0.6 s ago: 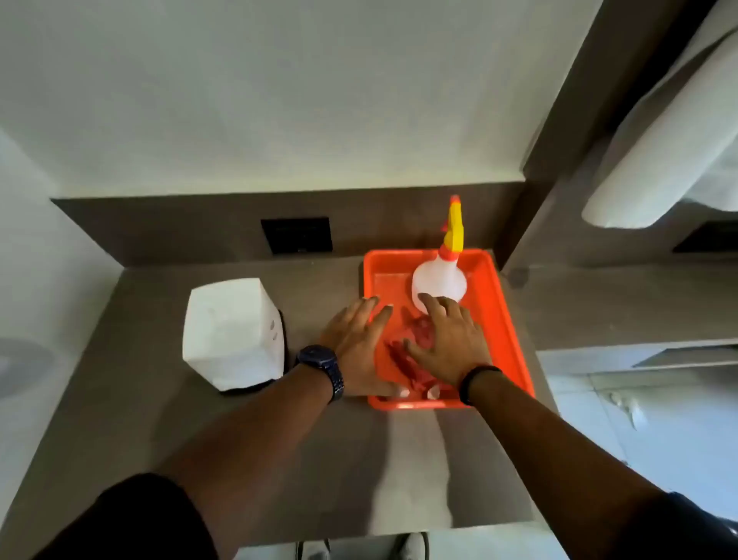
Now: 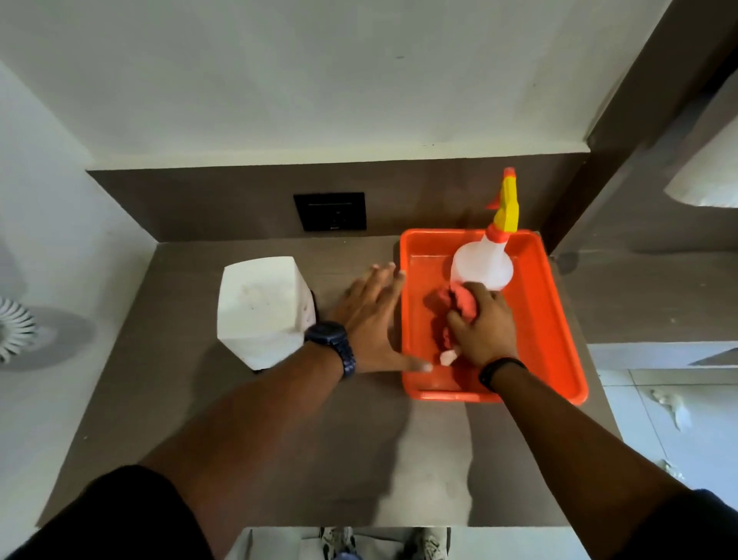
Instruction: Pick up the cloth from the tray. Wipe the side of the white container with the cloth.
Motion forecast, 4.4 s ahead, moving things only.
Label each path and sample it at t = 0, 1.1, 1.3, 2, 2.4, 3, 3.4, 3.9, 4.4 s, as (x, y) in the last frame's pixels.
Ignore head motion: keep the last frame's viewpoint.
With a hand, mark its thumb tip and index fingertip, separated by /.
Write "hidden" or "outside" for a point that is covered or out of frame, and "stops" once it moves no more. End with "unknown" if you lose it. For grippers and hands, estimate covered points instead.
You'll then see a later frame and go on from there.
red-pink cloth: (460, 312) (310, 282) (309, 308) (296, 278) (312, 307) (301, 296) (310, 299) (311, 289) (234, 264)
left hand: (431, 366)/(402, 268) (284, 345)/(278, 250) (287, 344)/(276, 249) (286, 343)/(285, 263) (287, 345)/(280, 246) (287, 343)/(283, 255) (283, 345)/(279, 248) (283, 344)/(280, 244) (252, 346)/(242, 257)
right hand: (451, 315)/(458, 289) (309, 270)/(300, 270) (307, 293)/(303, 293) (297, 265)/(294, 263) (306, 299)/(302, 292) (300, 287)/(292, 282) (309, 288)/(296, 291) (310, 281)/(296, 288) (248, 255)/(243, 241)

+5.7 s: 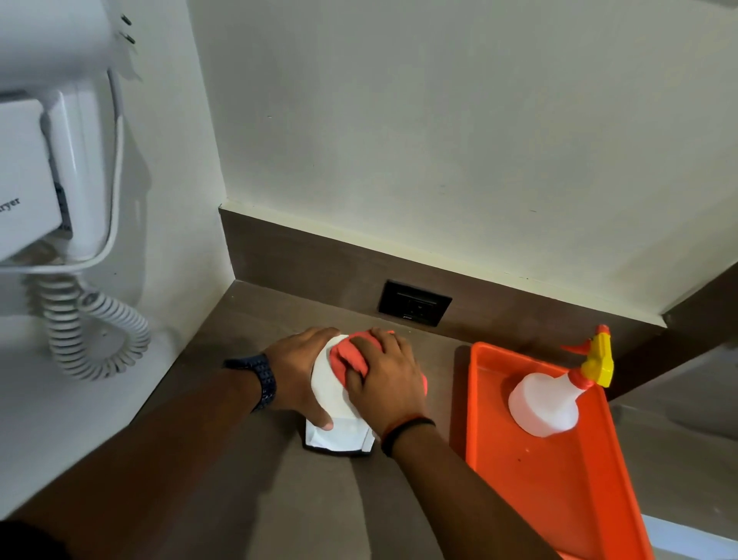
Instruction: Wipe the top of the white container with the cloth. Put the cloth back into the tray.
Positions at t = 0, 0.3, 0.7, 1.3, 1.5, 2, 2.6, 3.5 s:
red-pink cloth: (360, 359) (348, 376) (350, 369) (350, 371) (359, 380) (357, 377) (372, 382) (528, 472)
left hand: (335, 425)/(346, 334) (333, 426)/(344, 334) (338, 423)/(345, 332) (335, 421)/(341, 326) (338, 421)/(340, 328) (340, 420)/(341, 326) (340, 419)/(339, 325) (503, 525)/(501, 406)
right hand: (343, 360)/(351, 341) (331, 393)/(336, 369) (339, 370)/(343, 349) (329, 373)/(336, 363) (349, 391)/(351, 370) (336, 388)/(340, 374) (368, 380)/(362, 364) (495, 472)/(502, 436)

